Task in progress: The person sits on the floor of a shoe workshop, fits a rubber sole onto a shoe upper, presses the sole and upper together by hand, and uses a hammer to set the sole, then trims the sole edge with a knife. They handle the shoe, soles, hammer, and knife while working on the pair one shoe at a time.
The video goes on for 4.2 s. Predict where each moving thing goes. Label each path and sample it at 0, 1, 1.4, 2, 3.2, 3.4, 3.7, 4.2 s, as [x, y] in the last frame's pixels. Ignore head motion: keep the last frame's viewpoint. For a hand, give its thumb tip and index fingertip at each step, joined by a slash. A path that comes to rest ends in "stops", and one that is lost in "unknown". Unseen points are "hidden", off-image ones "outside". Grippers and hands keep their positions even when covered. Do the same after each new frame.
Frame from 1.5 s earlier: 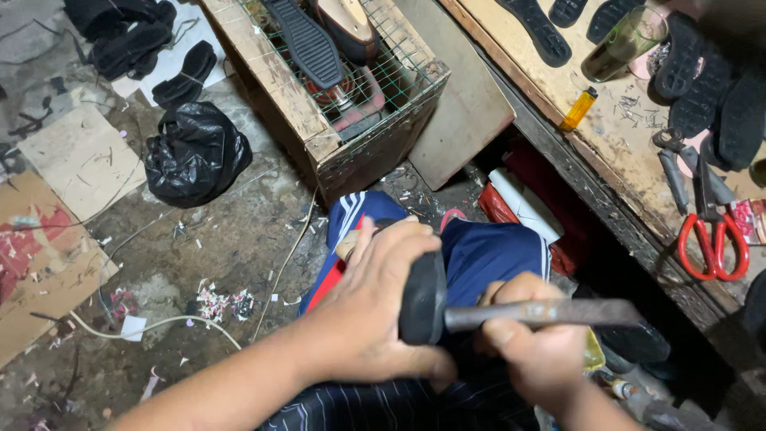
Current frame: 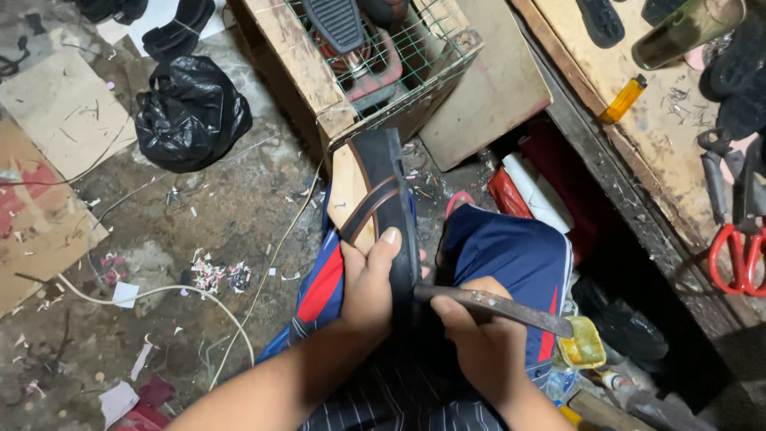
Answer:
black strap shoe on wooden last: [381, 221] [394, 215] [448, 228] [440, 238] [445, 234] [447, 236] [452, 244] [452, 228]
cobbler's hammer with wooden handle: [485, 304] [492, 257] [553, 298] [573, 294] [510, 195] [506, 190] [468, 162] [559, 285]
left hand: [391, 234]/[385, 217] [416, 257]/[392, 205] [363, 166]/[383, 137] [422, 164]/[406, 174] [423, 163]/[402, 162] [428, 164]/[405, 161] [430, 178]/[410, 171] [403, 196]/[392, 172]
right hand: [442, 306]/[452, 310] [461, 259]/[464, 261] [499, 319]/[529, 274] [549, 297]/[551, 300] [477, 206]/[482, 204] [475, 206]/[477, 206] [439, 199]/[463, 184] [520, 289]/[519, 286]

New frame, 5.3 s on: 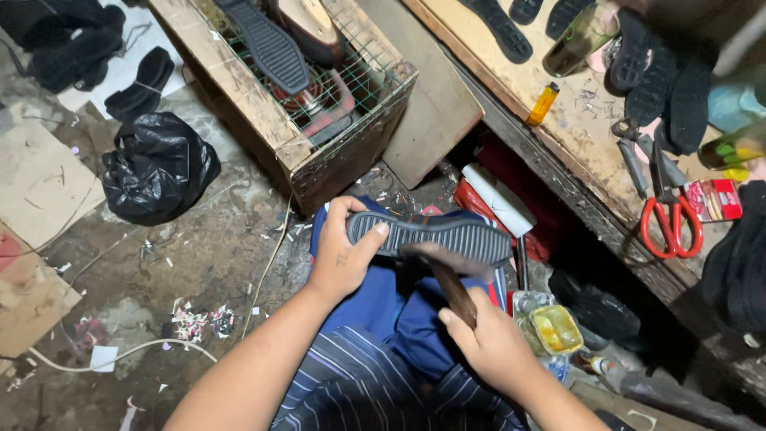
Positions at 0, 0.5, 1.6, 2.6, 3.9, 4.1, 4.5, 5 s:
black strap shoe on wooden last: [429, 241] [424, 242] [427, 246] [429, 247] [405, 251] [410, 253] stops
cobbler's hammer with wooden handle: [445, 269] [459, 266] [637, 417] [494, 324] [505, 274] [519, 303] [518, 308] [606, 294]
left hand: [380, 228]/[361, 210] [381, 229]/[361, 210] [379, 234]/[363, 213] [385, 271]/[382, 222] [428, 258]/[450, 218] [429, 253]/[452, 220] [431, 254]/[456, 224] [432, 257]/[458, 227]
right hand: [450, 319]/[467, 305] [476, 335]/[486, 330] [548, 371]/[557, 375] [442, 328]/[451, 329] [512, 354]/[516, 345] [499, 347]/[511, 346] [541, 349]/[545, 338] [561, 338]/[553, 333]

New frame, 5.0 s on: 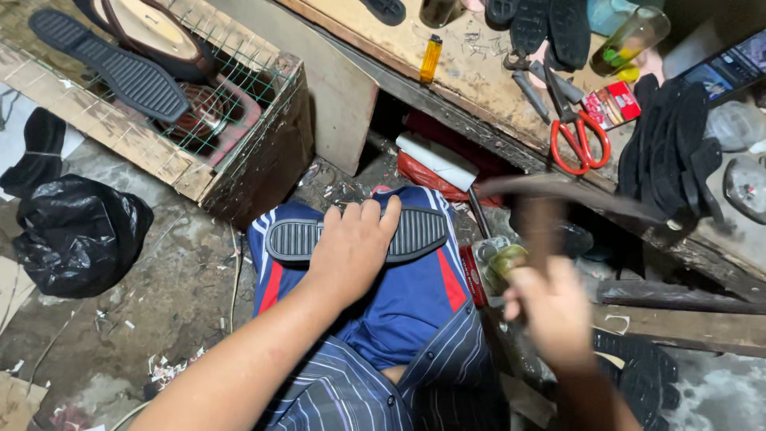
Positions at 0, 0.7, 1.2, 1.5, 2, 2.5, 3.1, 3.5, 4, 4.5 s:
black strap shoe on wooden last: [357, 237] [360, 231] [364, 228] [369, 231] [365, 226] [365, 225] [368, 223] [372, 224] [369, 230] [372, 224]
cobbler's hammer with wooden handle: [541, 215] [481, 241] [535, 238] [497, 201] [491, 192] [599, 270] [442, 215] [577, 199] [419, 201] [551, 208]
left hand: [376, 233]/[391, 196] [363, 244]/[375, 182] [351, 249]/[350, 218] [349, 235]/[353, 217] [327, 233]/[293, 182] [317, 223]/[300, 212] [324, 218]/[297, 205] [326, 223]/[292, 208] [336, 272]/[318, 218] [339, 264]/[322, 218]
right hand: [514, 268]/[507, 266] [488, 300]/[486, 293] [463, 305]/[471, 293] [485, 268]/[483, 274] [501, 260]/[497, 270] [511, 284]/[497, 273] [427, 290]/[439, 263] [417, 274]/[437, 261] [445, 275]/[441, 266] [422, 283]/[426, 267]

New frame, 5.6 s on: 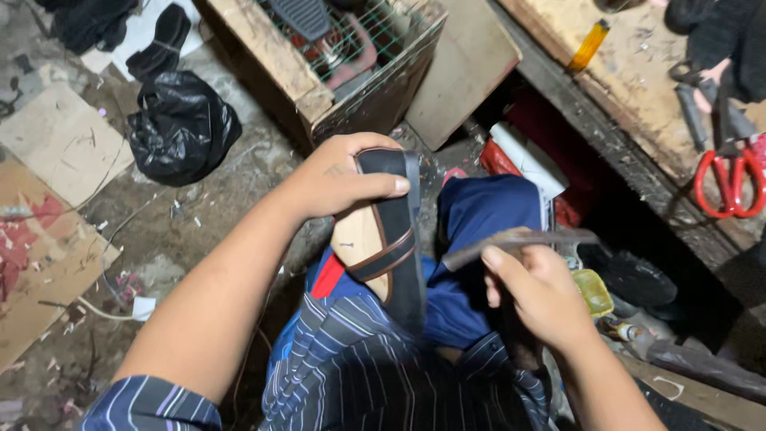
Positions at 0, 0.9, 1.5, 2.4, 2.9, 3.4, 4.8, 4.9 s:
black strap shoe on wooden last: [385, 237] [387, 235] [393, 237] [389, 235] [389, 231] [390, 230] [435, 226] [434, 227]
cobbler's hammer with wooden handle: [512, 243] [468, 203] [486, 200] [475, 187] [470, 171] [460, 162] [569, 292] [573, 297]
left hand: [399, 188]/[399, 158] [399, 188]/[395, 170] [402, 175]/[406, 166] [399, 175]/[405, 169] [401, 172]/[406, 167] [406, 177]/[405, 164] [447, 265]/[452, 188] [446, 263]/[452, 189]
right hand: [489, 254]/[485, 264] [445, 217]/[449, 225] [446, 217]/[462, 210] [431, 194]/[455, 192] [429, 190]/[447, 181] [429, 181]/[447, 169] [499, 264]/[550, 272] [507, 270]/[548, 271]

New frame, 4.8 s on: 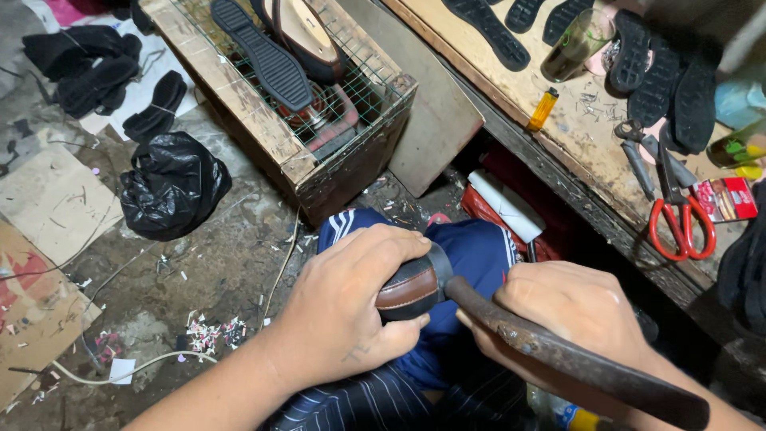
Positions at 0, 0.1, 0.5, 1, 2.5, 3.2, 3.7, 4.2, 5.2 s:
black strap shoe on wooden last: [407, 285] [407, 285] [398, 279] [383, 284] [412, 261] [415, 245] [423, 244] [366, 252] [367, 242]
cobbler's hammer with wooden handle: [536, 344] [540, 348] [507, 343] [531, 348] [468, 344] [476, 345] [499, 336] [462, 332] [464, 275]
left hand: [421, 321]/[419, 250] [420, 319]/[421, 250] [415, 309]/[416, 244] [361, 275]/[327, 231] [403, 250]/[428, 255] [408, 259]/[429, 252] [405, 276]/[425, 249] [358, 284]/[369, 257] [349, 267]/[373, 252]
right hand: [471, 317]/[517, 324] [479, 323]/[515, 323] [459, 335]/[496, 326] [477, 332]/[507, 328] [455, 344]/[472, 351] [453, 339]/[474, 344] [451, 338]/[476, 341] [414, 336]/[434, 335] [420, 297]/[442, 300]

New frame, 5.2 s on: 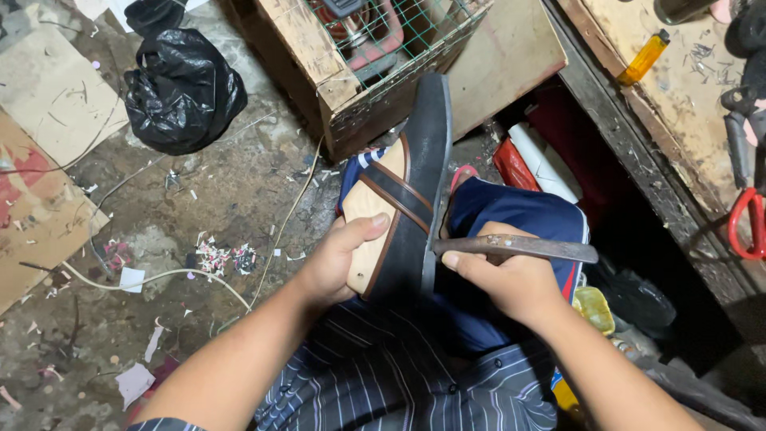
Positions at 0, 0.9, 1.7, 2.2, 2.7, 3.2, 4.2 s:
black strap shoe on wooden last: [403, 195] [402, 176] [456, 262] [454, 250] [456, 261] [432, 263] [402, 252]
cobbler's hammer with wooden handle: [505, 247] [491, 241] [536, 297] [502, 262] [550, 344] [516, 301] [516, 305]
left hand: [382, 220]/[408, 206] [387, 228]/[414, 197] [461, 216]/[469, 205] [470, 202]/[469, 197] [528, 265]/[515, 237] [442, 222]/[455, 222] [401, 226]/[417, 229]
right hand: [452, 262]/[475, 269] [442, 279]/[458, 240] [493, 320]/[507, 311] [467, 298]/[485, 289] [513, 344]/[518, 333] [475, 323]/[486, 313] [471, 334]/[491, 319]

